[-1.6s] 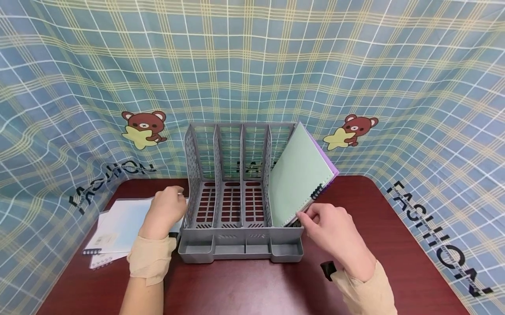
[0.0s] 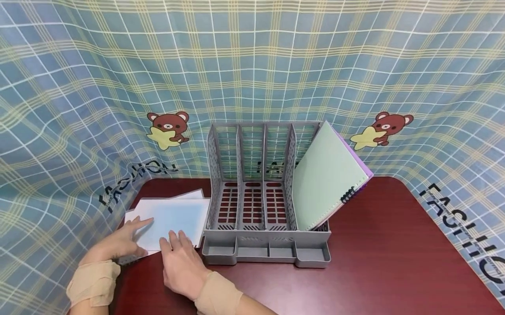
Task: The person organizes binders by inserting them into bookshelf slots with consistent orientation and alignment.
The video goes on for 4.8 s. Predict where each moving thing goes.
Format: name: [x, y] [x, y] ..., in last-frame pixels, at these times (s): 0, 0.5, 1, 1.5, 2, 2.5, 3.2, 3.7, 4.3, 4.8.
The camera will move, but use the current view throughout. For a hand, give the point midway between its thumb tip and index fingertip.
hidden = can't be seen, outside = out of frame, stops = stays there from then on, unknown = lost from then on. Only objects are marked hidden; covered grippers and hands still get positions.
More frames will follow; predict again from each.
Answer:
translucent binder with dark rings: [167, 223] [164, 222] [166, 222] [166, 218] [164, 212] [149, 193] [169, 169] [218, 149] [310, 133] [322, 141]
left hand: [150, 236] [147, 237] [147, 238] [146, 234] [141, 218] [149, 203] [121, 174] [152, 170] [202, 182] [210, 193]
right hand: [164, 251] [165, 249] [173, 244] [173, 244] [172, 236] [173, 208] [183, 191] [226, 182] [301, 174] [315, 174]

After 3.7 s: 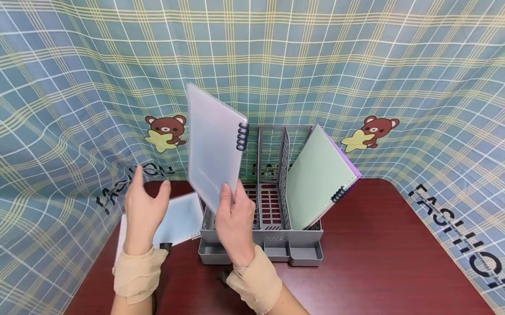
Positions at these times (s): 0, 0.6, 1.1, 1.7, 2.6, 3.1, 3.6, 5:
translucent binder with dark rings: [215, 149] [300, 133] [311, 142] [295, 151] [280, 165] [272, 170] [279, 180] [280, 184]
left hand: [150, 171] [198, 183] [207, 194] [206, 204] [206, 204] [207, 204] [207, 204] [185, 190]
right hand: [222, 182] [293, 173] [306, 173] [294, 178] [282, 186] [275, 194] [278, 203] [290, 172]

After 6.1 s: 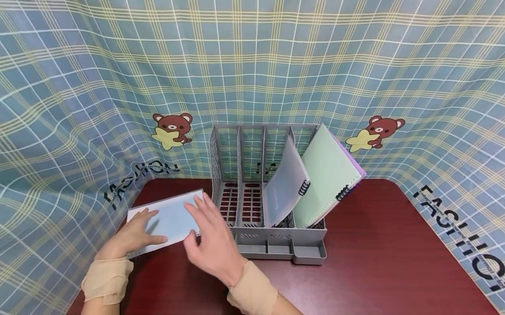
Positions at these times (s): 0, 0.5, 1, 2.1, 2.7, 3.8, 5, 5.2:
translucent binder with white rings: [166, 221] [166, 221] [166, 221] [164, 212] [160, 212] [149, 213] [173, 151] [196, 141]
left hand: [163, 226] [162, 233] [160, 237] [161, 236] [160, 236] [148, 224] [153, 182] [167, 179]
right hand: [190, 217] [163, 235] [161, 238] [161, 240] [162, 241] [162, 235] [200, 175] [219, 170]

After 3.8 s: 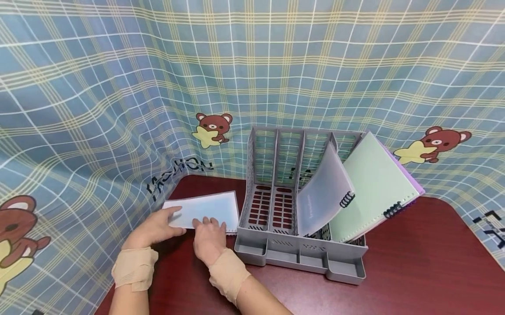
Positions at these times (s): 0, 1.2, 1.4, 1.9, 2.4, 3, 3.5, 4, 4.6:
translucent binder with white rings: [201, 213] [227, 156] [249, 146] [318, 137] [361, 135] [376, 148] [335, 162] [328, 167] [321, 175]
left hand: [184, 219] [192, 179] [206, 177] [242, 189] [248, 200] [245, 204] stops
right hand: [196, 231] [241, 177] [261, 173] [317, 176] [355, 181] [370, 184] [341, 184] [334, 186] [328, 189]

